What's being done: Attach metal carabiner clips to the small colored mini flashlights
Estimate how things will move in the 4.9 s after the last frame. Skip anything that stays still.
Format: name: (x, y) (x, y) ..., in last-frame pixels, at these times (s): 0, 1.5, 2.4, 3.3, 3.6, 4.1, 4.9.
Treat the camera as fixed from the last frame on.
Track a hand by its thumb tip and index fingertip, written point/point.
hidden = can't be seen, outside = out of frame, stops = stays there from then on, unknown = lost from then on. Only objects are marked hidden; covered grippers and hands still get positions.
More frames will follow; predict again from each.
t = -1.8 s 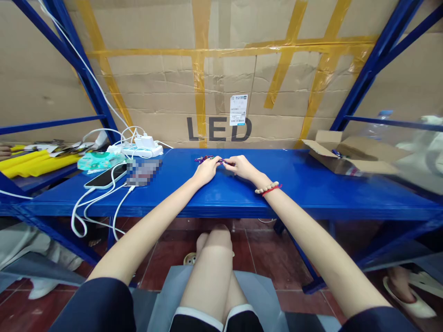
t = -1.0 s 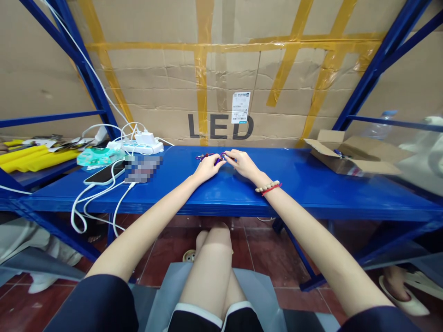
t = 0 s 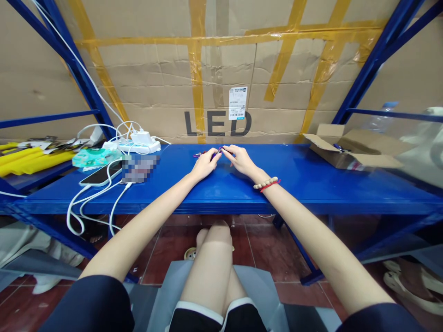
left hand: (221, 154)/(221, 156) (224, 157)/(219, 167) (222, 159)/(221, 160) (223, 155)/(224, 155) (223, 157)/(223, 157) stops
right hand: (222, 151)/(219, 154) (221, 154)/(219, 156) (222, 155)/(220, 161) (223, 152)/(221, 157) (222, 153)/(220, 157) (222, 154)/(217, 156) (228, 158)/(227, 163)

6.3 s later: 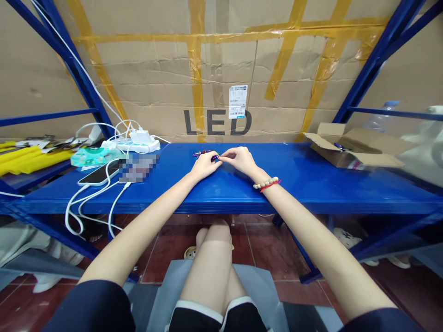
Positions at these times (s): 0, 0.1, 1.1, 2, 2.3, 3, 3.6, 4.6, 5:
small metal carabiner clip: (219, 157) (219, 157) (221, 151) (227, 158) (228, 161) (228, 157) (225, 154) (227, 162) (226, 163)
left hand: (221, 161)/(219, 163) (222, 160)/(218, 164) (218, 156)/(220, 159) (224, 159)/(226, 161) (224, 162)/(226, 164) (224, 161)/(230, 158) (222, 157)/(226, 156) (224, 164)/(226, 164) (224, 164)/(225, 164)
right hand: (219, 158)/(221, 159) (219, 158)/(221, 159) (224, 150)/(222, 150) (227, 158)/(228, 158) (228, 163)/(228, 162) (226, 160)/(227, 161) (225, 157)/(226, 155) (225, 163)/(228, 161) (225, 165)/(229, 163)

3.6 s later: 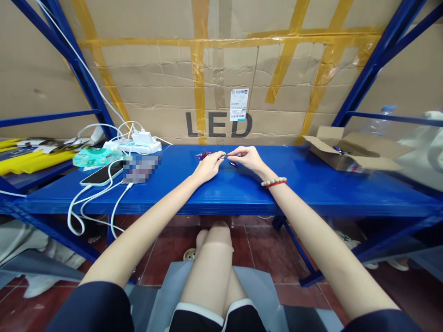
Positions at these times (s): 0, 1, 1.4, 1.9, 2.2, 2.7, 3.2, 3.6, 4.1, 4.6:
small metal carabiner clip: (226, 156) (228, 163) (228, 165) (228, 164) (228, 162) stops
right hand: (227, 159)/(228, 157) (227, 164)/(230, 163) (227, 167)/(230, 165) (228, 166)/(230, 165) (227, 164)/(231, 166) (225, 164)/(231, 166) (226, 160)/(227, 156) stops

